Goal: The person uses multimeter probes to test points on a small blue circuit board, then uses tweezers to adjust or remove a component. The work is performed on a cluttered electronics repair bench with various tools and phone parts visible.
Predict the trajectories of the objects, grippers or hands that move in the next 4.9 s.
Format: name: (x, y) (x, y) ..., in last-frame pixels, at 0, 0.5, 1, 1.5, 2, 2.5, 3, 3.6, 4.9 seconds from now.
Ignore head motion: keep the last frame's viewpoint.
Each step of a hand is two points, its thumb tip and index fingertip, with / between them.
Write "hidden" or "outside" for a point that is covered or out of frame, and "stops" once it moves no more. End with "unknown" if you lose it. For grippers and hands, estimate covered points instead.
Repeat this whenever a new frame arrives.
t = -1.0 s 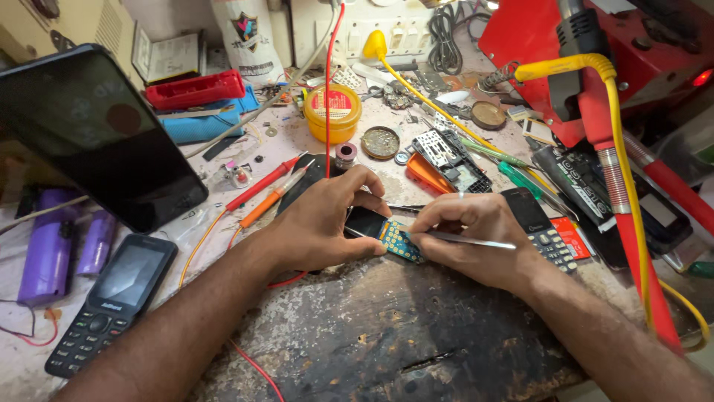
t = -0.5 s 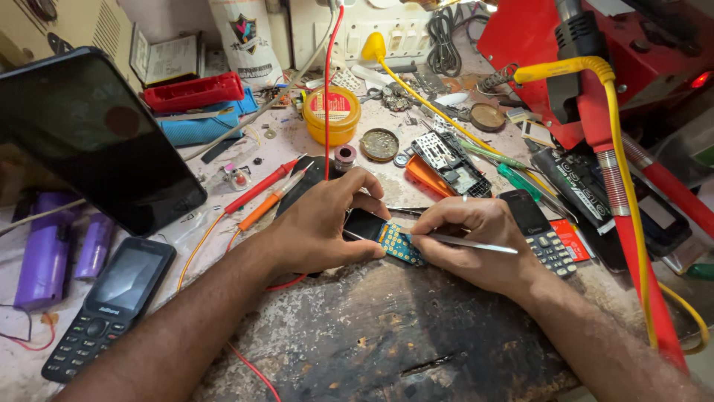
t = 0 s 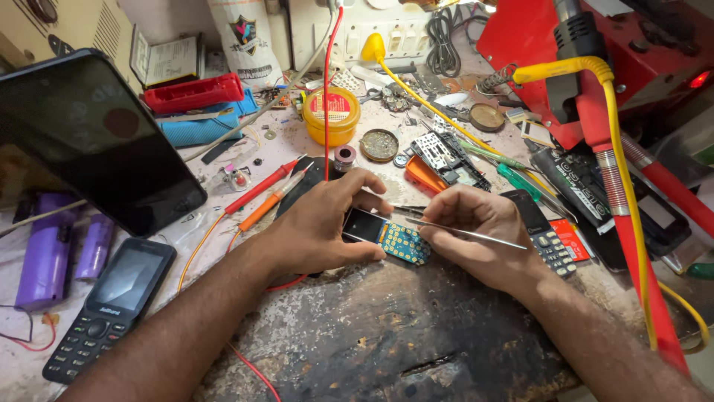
slim metal blade tool: (466, 233) (471, 202) (482, 212) (478, 224) (464, 241) (460, 249) (462, 236) (439, 185) (429, 184)
left hand: (379, 258)/(379, 195) (379, 259)/(382, 188) (333, 170)/(348, 131) (385, 264)/(378, 171) (384, 265)/(385, 221) stops
right hand: (426, 233)/(426, 220) (432, 220)/(431, 211) (437, 211)/(438, 216) (428, 227)/(428, 220) (427, 245)/(422, 236) (425, 247)/(419, 238) (427, 236)/(420, 227) (423, 204)/(420, 183) (414, 206)/(410, 197)

